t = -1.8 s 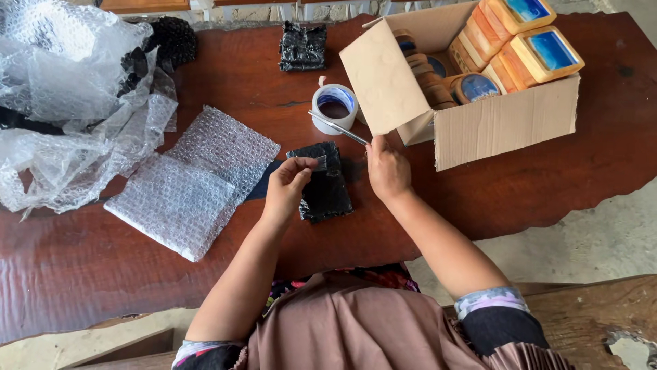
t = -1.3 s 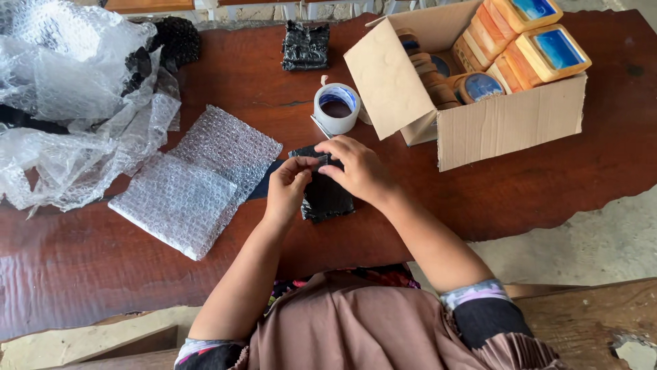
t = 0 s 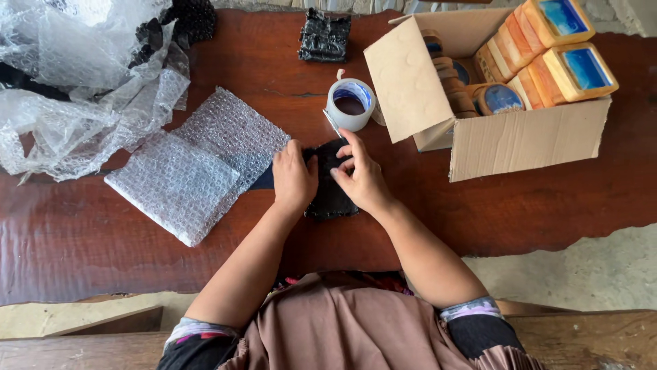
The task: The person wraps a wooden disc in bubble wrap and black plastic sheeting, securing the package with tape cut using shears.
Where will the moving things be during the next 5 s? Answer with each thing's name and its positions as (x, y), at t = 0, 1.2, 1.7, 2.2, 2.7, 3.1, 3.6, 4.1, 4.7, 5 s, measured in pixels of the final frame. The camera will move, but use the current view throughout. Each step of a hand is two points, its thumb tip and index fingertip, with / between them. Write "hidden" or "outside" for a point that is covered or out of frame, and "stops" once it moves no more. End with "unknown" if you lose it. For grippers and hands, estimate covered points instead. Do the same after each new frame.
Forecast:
small piece of clear tape: (340, 123) (362, 106) (362, 108) (350, 116) (345, 121) (337, 128) (352, 123) (350, 124) (354, 120) (354, 120)
left hand: (316, 159)/(303, 152) (313, 163)/(316, 156) (318, 151)/(315, 152) (331, 160)/(326, 160) (325, 166)/(328, 148) (315, 169)/(318, 164) (323, 169)/(324, 172) (322, 162)/(322, 168) (320, 165)/(333, 152) (317, 164)/(331, 155)
right hand: (337, 170)/(344, 130) (333, 168)/(369, 114) (336, 163)/(368, 116) (336, 160)/(358, 119) (343, 165)/(352, 126) (350, 159)/(343, 130) (346, 153)/(358, 127) (336, 158)/(356, 124) (343, 156)/(361, 124) (349, 140)/(358, 117)

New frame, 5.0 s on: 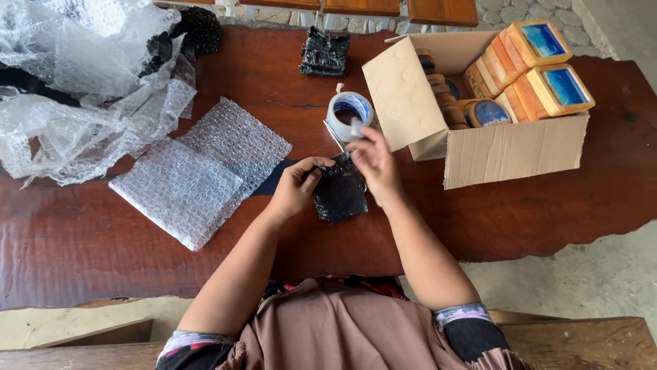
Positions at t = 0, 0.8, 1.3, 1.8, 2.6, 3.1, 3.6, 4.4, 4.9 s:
black plastic-wrapped package: (339, 189) (326, 169) (334, 164) (332, 163) (329, 167) (329, 178) (336, 191) (333, 190) (344, 164)
small piece of clear tape: (356, 127) (336, 155) hidden hidden hidden hidden hidden hidden hidden
left hand: (320, 170)/(334, 161) (313, 170)/(311, 163) (313, 168)/(323, 144) (311, 166)/(327, 148) (307, 163)/(319, 144) (312, 165)/(325, 151) (319, 170)/(335, 158) (317, 171)/(331, 157) (315, 164)/(304, 137)
right hand: (352, 147)/(360, 126) (342, 162)/(338, 157) (344, 169)/(335, 161) (345, 171)/(336, 163) (346, 178)/(338, 174) (342, 172)/(324, 154) (340, 203)/(332, 189) (329, 210)/(320, 176) (337, 173)/(342, 167)

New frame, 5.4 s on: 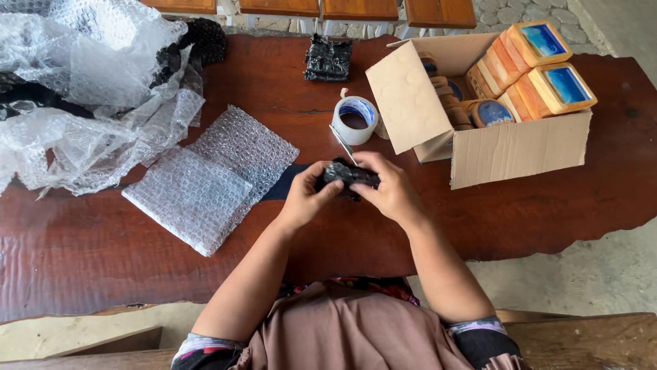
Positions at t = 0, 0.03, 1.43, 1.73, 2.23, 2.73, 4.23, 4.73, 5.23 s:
black plastic-wrapped package: (347, 179) (347, 179) (351, 188) (348, 195) (345, 198) (345, 205) (348, 195) (354, 191) (347, 202)
left hand: (341, 183)/(339, 161) (340, 181)/(339, 166) (350, 183)/(345, 179) (349, 180)/(345, 172) (343, 179)/(343, 171) (342, 185)/(344, 175) (341, 188)/(339, 174) (352, 190)/(350, 180) (342, 181)/(340, 175)
right hand: (350, 187)/(355, 154) (350, 185)/(357, 150) (353, 179)/(351, 174) (353, 179)/(353, 173) (350, 184)/(346, 173) (354, 176)/(347, 180) (348, 202)/(350, 171) (357, 184)/(355, 176) (350, 183)/(349, 174)

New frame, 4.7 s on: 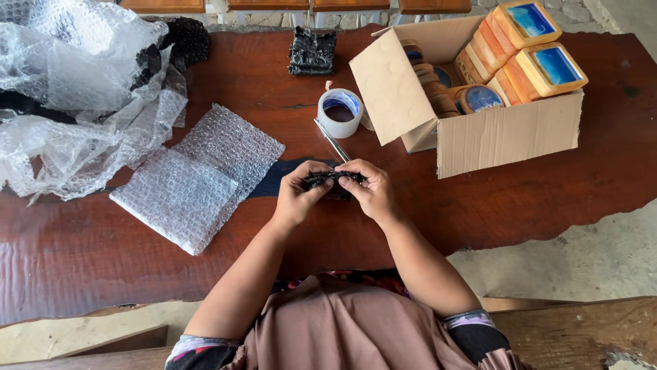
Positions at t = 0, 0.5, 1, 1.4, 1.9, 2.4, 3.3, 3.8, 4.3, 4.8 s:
black plastic-wrapped package: (333, 183) (329, 195) (316, 198) stops
metal shears: (341, 153) (341, 153) (340, 153) (341, 152) (344, 147) (358, 134) (350, 144) (361, 149) (394, 127) (367, 141)
left hand: (334, 182)/(332, 172) (326, 173)/(324, 167) (306, 178)/(301, 174) (307, 155)/(305, 142) (306, 113)/(327, 101) (320, 131)/(319, 119) (325, 117)/(323, 123) (326, 119)/(324, 125) (309, 133)/(310, 112) (320, 133)/(313, 116)
right hand: (339, 175)/(338, 167) (333, 175)/(333, 167) (351, 169)/(348, 159) (353, 180)/(354, 165) (360, 176)/(356, 168) (363, 176)/(360, 164) (359, 175)/(357, 163) (385, 196)/(357, 193) (372, 173)/(366, 169) (359, 180)/(376, 171)

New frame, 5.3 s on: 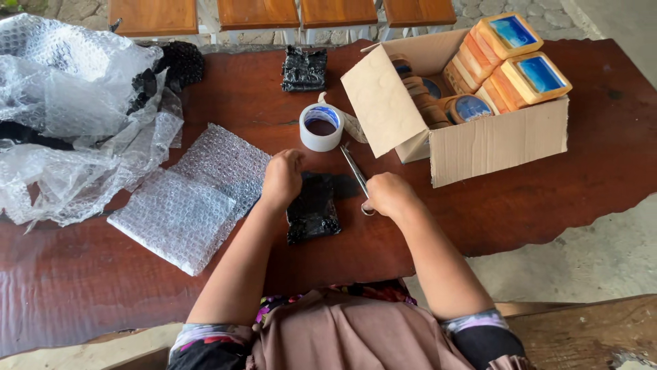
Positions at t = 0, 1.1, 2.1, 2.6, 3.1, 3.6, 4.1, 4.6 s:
metal shears: (358, 178) (323, 201) stops
roll of clear tape: (321, 127) (321, 127) (312, 136) (304, 144) (309, 149) (312, 156) (314, 156) (320, 159)
left hand: (299, 163)/(303, 159) (288, 151)/(284, 154) (291, 142)/(302, 149) (306, 155)/(305, 139) (313, 160)/(317, 142) (317, 162)/(324, 151) (315, 161)/(322, 152) (312, 164)/(320, 157)
right hand: (367, 209)/(373, 203) (303, 165)/(306, 166) (325, 129)/(321, 126) (314, 141)/(322, 125) (306, 150)/(310, 150) (313, 146)/(319, 153) (323, 133)/(325, 142) (344, 117)/(344, 127)

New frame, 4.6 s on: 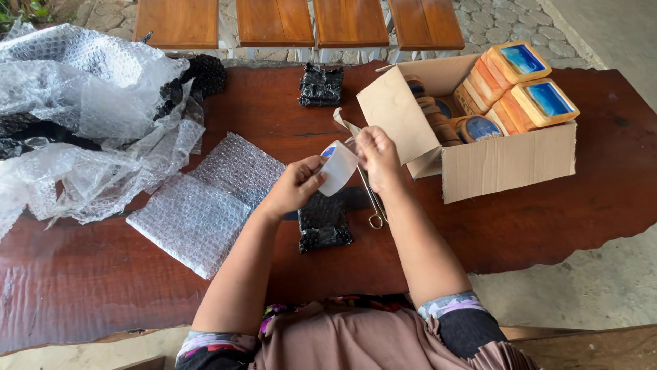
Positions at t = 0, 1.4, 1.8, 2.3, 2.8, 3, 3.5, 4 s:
metal shears: (370, 192) (370, 192) (370, 192) (374, 189) (381, 191) (388, 184) (382, 157) (378, 152)
roll of clear tape: (336, 169) (322, 153) (325, 160) (327, 152) (332, 153) (333, 154) (332, 162) (332, 161)
left hand: (329, 173)/(338, 166) (331, 137)/(327, 118) (327, 122)/(331, 121) (325, 116)/(328, 115) (332, 120)/(335, 120) (335, 123)/(338, 123) (345, 130)/(348, 129) (347, 129)/(349, 127)
right hand: (362, 129)/(361, 139) (327, 116)/(329, 120) (351, 107)/(340, 97) (378, 222)/(385, 214) (390, 221)/(387, 209) (391, 226)/(395, 214) (388, 202)/(403, 176) (388, 199)/(400, 174)

